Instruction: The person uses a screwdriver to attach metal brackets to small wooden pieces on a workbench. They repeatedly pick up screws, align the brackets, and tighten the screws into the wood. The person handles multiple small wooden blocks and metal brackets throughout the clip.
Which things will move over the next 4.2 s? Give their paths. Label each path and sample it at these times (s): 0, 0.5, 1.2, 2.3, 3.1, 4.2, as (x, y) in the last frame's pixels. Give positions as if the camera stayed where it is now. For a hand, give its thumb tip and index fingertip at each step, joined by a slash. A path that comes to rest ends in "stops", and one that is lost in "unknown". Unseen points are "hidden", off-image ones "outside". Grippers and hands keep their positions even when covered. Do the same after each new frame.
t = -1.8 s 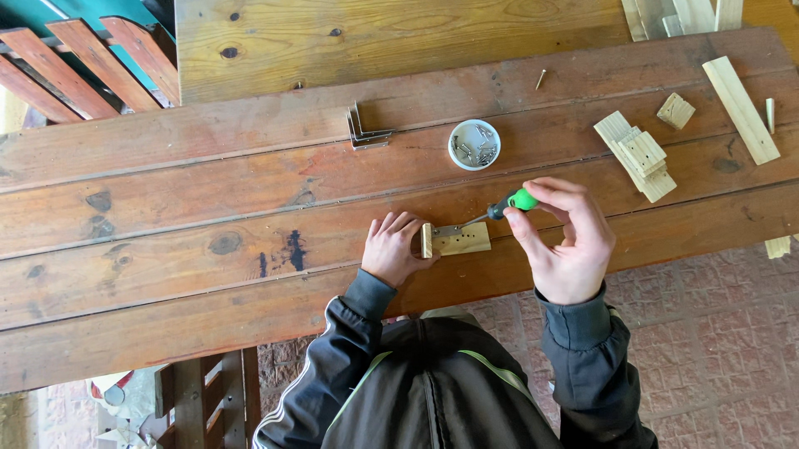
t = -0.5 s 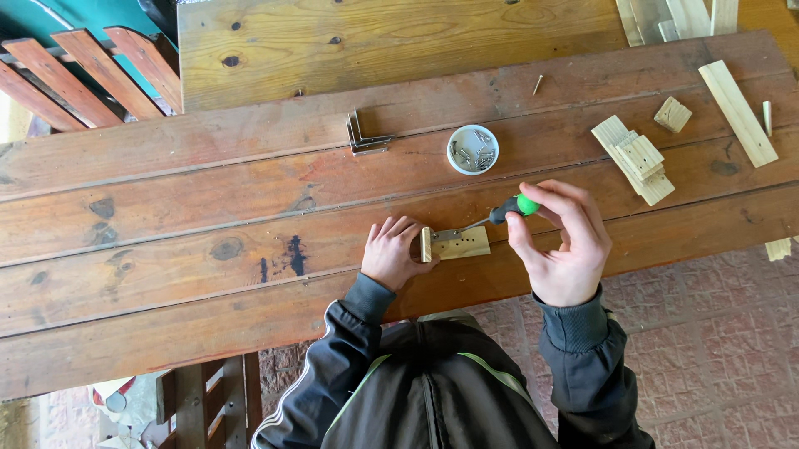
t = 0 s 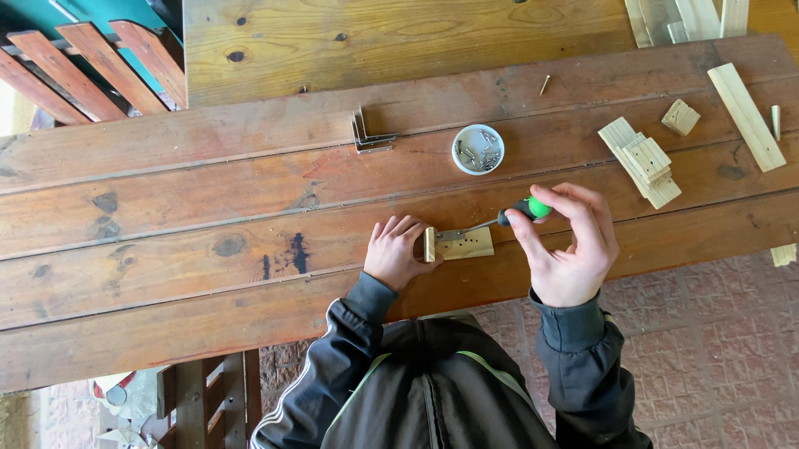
right hand: (511, 206)/(537, 185) (515, 214)/(526, 191) (525, 215)/(539, 197) (516, 227)/(546, 196) (514, 218)/(539, 198) (522, 217)/(542, 187)

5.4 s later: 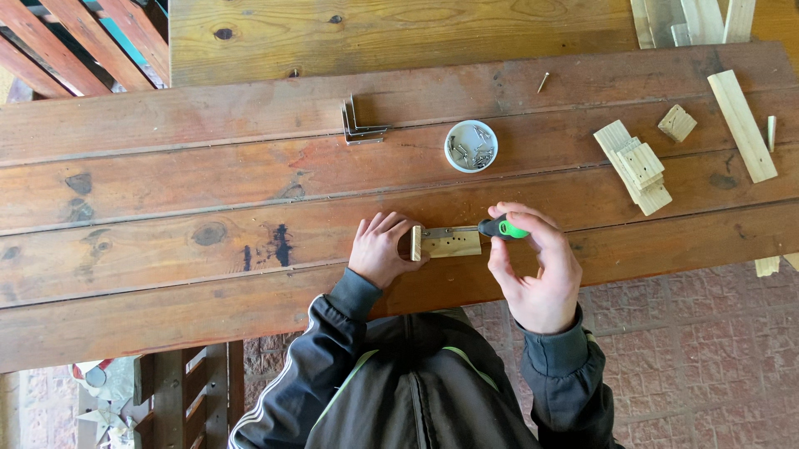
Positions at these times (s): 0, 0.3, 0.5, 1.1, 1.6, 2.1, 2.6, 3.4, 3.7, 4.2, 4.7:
green and black screwdriver: (494, 227) hidden (466, 248) hidden (446, 248) hidden hidden (411, 283) (408, 283) (427, 273) (426, 260)
right hand: (493, 235)/(510, 213) (498, 237)/(520, 221) (499, 235)/(514, 220) (491, 247)/(503, 236) (505, 247)/(505, 224) (502, 250)/(526, 229) (494, 269)/(515, 247) (493, 275)/(512, 255) (520, 269)/(519, 246) (519, 235)/(541, 205) (520, 224)/(539, 197)

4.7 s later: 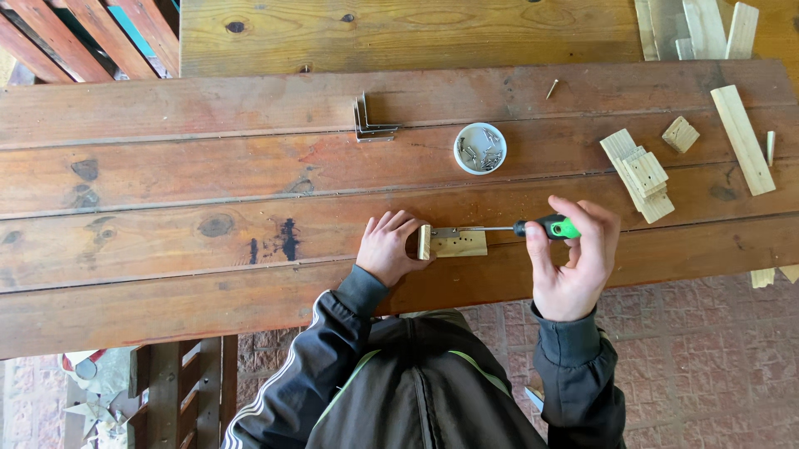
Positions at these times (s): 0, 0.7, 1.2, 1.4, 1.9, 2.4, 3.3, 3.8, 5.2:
green and black screwdriver: (524, 228) (510, 221) (532, 227) (522, 235) (500, 223) (500, 223) (500, 223) (500, 223) (484, 241)
small metal screw: (456, 231) (454, 232) (454, 232) (454, 232) (454, 232) (453, 232) (498, 161) hidden hidden
right hand: (536, 224)/(556, 198) (529, 229)/(548, 208) (555, 241)/(568, 246) (535, 252)/(549, 242) (482, 242)/(490, 230) (453, 235)/(453, 228) (501, 167)/(499, 163) (534, 265)/(550, 236) (504, 220)/(518, 184)

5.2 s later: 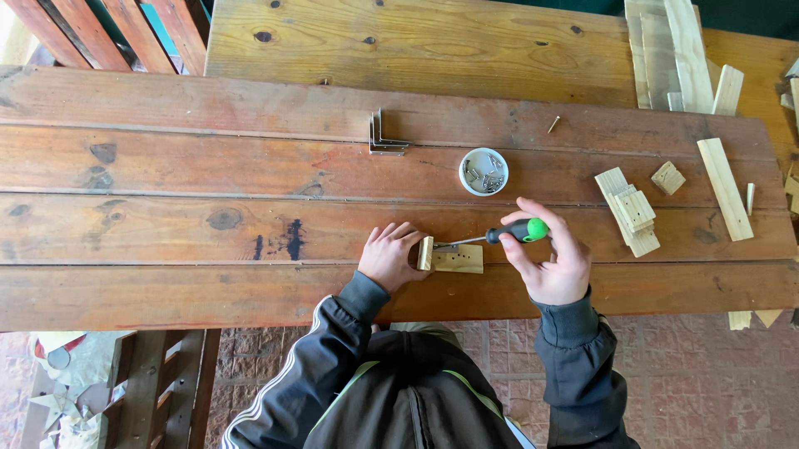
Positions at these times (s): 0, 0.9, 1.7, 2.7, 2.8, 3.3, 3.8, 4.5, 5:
green and black screwdriver: (499, 234) (494, 232) (492, 224) (504, 221) (502, 220) (494, 211) (486, 206) (480, 224) (492, 226)
right hand: (505, 234)/(521, 202) (496, 238)/(501, 199) (491, 230)/(494, 198) (498, 228)/(496, 198) (495, 227)/(492, 199) (480, 227)/(480, 198) (466, 224)/(482, 186) (469, 241)/(462, 200) (489, 246)/(487, 196)

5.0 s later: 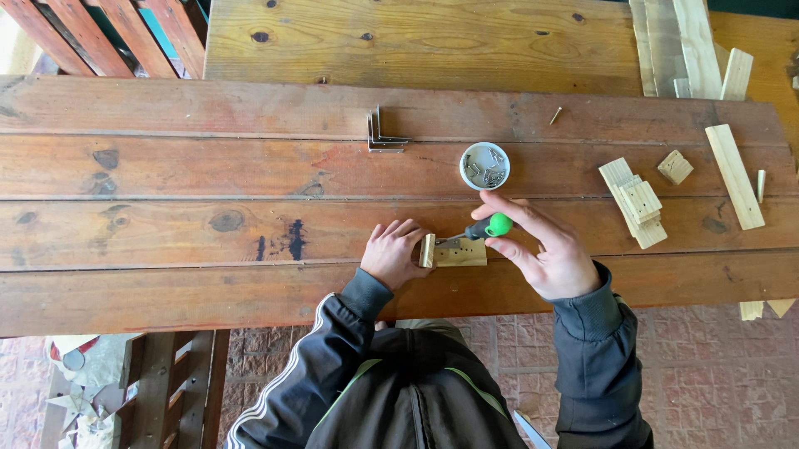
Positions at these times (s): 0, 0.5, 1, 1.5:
green and black screwdriver: (478, 229) (474, 222) (469, 214) (474, 221)
right hand: (488, 244)/(484, 194) (465, 228)/(476, 193) (476, 220)/(479, 187) (475, 220)/(483, 199)

